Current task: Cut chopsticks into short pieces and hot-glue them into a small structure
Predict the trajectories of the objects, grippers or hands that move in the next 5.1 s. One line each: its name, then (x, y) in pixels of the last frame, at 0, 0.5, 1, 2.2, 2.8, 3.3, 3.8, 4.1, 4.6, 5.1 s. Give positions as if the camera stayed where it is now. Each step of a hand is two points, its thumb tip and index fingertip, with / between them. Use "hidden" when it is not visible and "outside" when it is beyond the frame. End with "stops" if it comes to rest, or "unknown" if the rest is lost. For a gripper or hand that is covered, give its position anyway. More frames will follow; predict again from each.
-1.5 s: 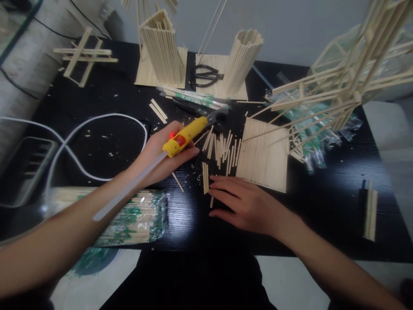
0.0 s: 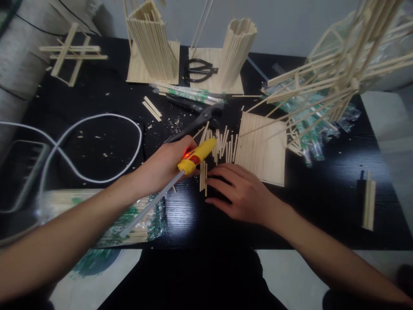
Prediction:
right hand: (209, 196)/(206, 185) (209, 192)/(206, 181) (210, 190)/(205, 181) (209, 188)/(204, 182) (207, 188)/(205, 182) (208, 191)/(205, 182) (208, 191)/(205, 181) (209, 191)/(204, 182) (205, 191)/(201, 178) (205, 189)/(201, 179)

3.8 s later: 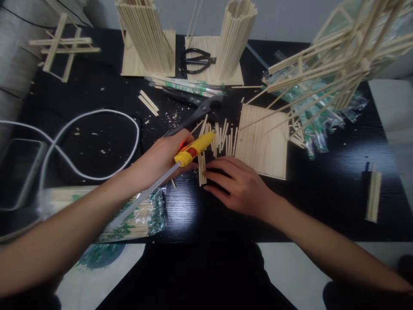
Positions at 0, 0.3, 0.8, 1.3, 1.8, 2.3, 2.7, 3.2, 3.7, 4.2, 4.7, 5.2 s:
yellow hot glue gun: (194, 149) (194, 149) (195, 149) (194, 146) (182, 132) (164, 115) (168, 117) (190, 133) (195, 139) (193, 144) (194, 146) (195, 147)
short chopstick piece: (201, 170) (201, 169) (201, 170) (201, 169) (198, 168) (187, 158) (189, 159) (199, 165) (198, 168) (197, 166) stops
short chopstick piece: (199, 171) (199, 170) (199, 171) (199, 170) (190, 172) (176, 172) stops
short chopstick piece: (203, 170) (203, 169) (203, 170) (203, 169) (201, 170) (194, 167) (186, 165) (182, 168) stops
left hand: (195, 164)/(190, 149) (195, 164)/(189, 149) (196, 164)/(190, 150) (198, 161)/(190, 148) (195, 152)/(187, 142) (187, 137)/(181, 137) (189, 138)/(182, 135) (195, 149)/(190, 142) (197, 153)/(192, 145) (193, 153)/(190, 145) (193, 155)/(190, 147) (194, 156)/(191, 148)
right hand: (208, 185)/(204, 176) (208, 185)/(203, 177) (205, 186)/(200, 172) (204, 184)/(201, 174) (203, 186)/(201, 173) (202, 187)/(192, 172) (202, 187)/(191, 172) (207, 183)/(199, 172) (208, 180)/(195, 173) (204, 182)/(196, 174) (205, 183)/(197, 177) (205, 184)/(196, 181)

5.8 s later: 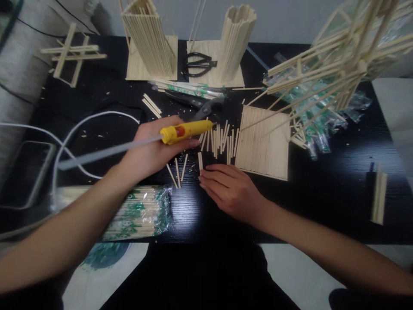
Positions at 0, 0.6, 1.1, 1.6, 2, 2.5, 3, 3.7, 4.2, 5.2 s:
yellow hot glue gun: (186, 131) (168, 140) (172, 141) (172, 141) (174, 147) (171, 141) (172, 144) (173, 147) (172, 140) (196, 142)
plastic pack of chopsticks: (123, 213) (117, 204) (118, 204) (118, 204) (118, 204) (118, 204) (118, 204) (118, 204) (118, 204) (124, 213)
left hand: (197, 143)/(184, 140) (176, 151)/(165, 150) (179, 155)/(168, 153) (181, 154)/(163, 153) (182, 160)/(164, 155) (181, 153)/(158, 149) (182, 156)/(160, 152) (182, 160)/(161, 154) (182, 151)/(161, 149) (195, 158)/(194, 151)

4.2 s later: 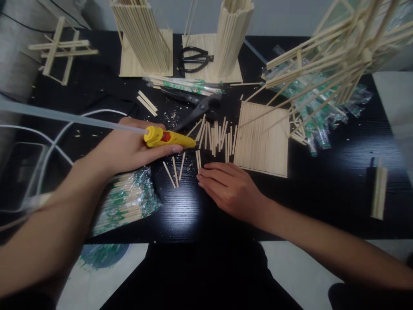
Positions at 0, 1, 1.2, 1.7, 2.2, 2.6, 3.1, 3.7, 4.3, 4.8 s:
yellow hot glue gun: (168, 139) (193, 140) (193, 141) (195, 142) (196, 142) (196, 142) (196, 141) (193, 138) (168, 141) (172, 149)
plastic pack of chopsticks: (113, 205) (120, 214) (118, 213) (118, 213) (118, 213) (118, 213) (118, 213) (118, 213) (114, 205) (117, 205)
left hand: (178, 149)/(157, 148) (193, 156)/(192, 149) (192, 157)/(190, 149) (194, 159)/(188, 151) (195, 158)/(189, 152) (195, 159)/(188, 152) (195, 159)/(191, 151) (193, 155)/(188, 147) (174, 154)/(169, 155) (181, 165)/(170, 164)
right hand: (205, 182)/(197, 180) (202, 186)/(198, 177) (205, 183)/(201, 169) (207, 182)/(201, 170) (207, 181)/(199, 168) (206, 181)/(195, 173) (206, 181)/(195, 174) (205, 181)/(195, 173) (207, 182)/(197, 176) (207, 183)/(199, 180)

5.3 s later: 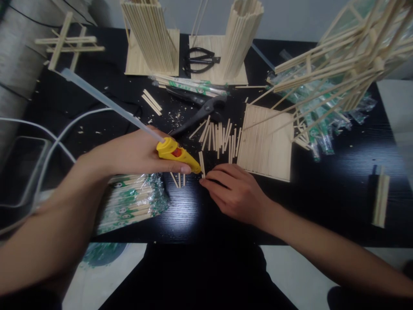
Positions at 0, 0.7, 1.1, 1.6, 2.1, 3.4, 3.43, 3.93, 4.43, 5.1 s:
yellow hot glue gun: (178, 155) (178, 153) (177, 150) (175, 144) (175, 145) (178, 156) (178, 156) (177, 153) (172, 138) (188, 137)
left hand: (187, 173)/(177, 167) (188, 171)/(182, 165) (188, 167)/(187, 160) (187, 159)/(182, 152) (187, 161)/(180, 154) (189, 173)/(176, 165) (188, 173)/(175, 165) (187, 168)/(169, 162) (186, 150)/(162, 148) (188, 154)/(184, 143)
right hand: (209, 185)/(202, 183) (209, 185)/(202, 183) (210, 185)/(202, 183) (210, 185)/(201, 184) (211, 185)/(202, 183) (209, 185)/(202, 182) (209, 185)/(202, 182) (210, 185)/(202, 183) (210, 185)/(202, 183) (222, 173)/(212, 174)

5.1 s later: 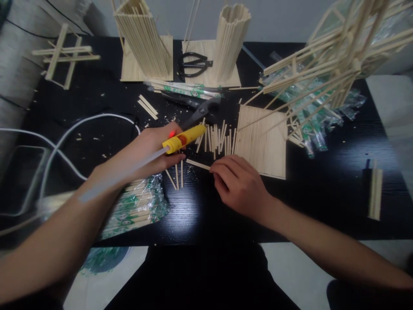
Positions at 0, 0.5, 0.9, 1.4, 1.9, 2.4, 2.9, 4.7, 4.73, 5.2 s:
yellow hot glue gun: (184, 139) (191, 148) (194, 151) (194, 151) (193, 150) (193, 151) (162, 118) (120, 96) stops
short chopstick piece: (199, 164) (200, 163) (202, 164) (202, 164) (202, 163) (202, 164) (206, 141) (155, 113) stops
short chopstick piece: (198, 165) (200, 165) (202, 166) (202, 165) (202, 165) (202, 165) (206, 143) (156, 116) stops
left hand: (185, 156)/(181, 145) (185, 162)/(186, 152) (190, 163)/(190, 154) (190, 163)/(190, 155) (190, 163)/(190, 155) (191, 163)/(190, 156) (188, 143)/(179, 140) (139, 112)/(134, 116) (139, 113)/(133, 116) (142, 114)/(132, 116)
right hand: (219, 173)/(209, 174) (217, 168)/(212, 172) (218, 167)/(214, 172) (218, 168)/(214, 173) (218, 168)/(214, 173) (219, 167)/(216, 172) (231, 153)/(226, 151) (222, 160)/(212, 154) stops

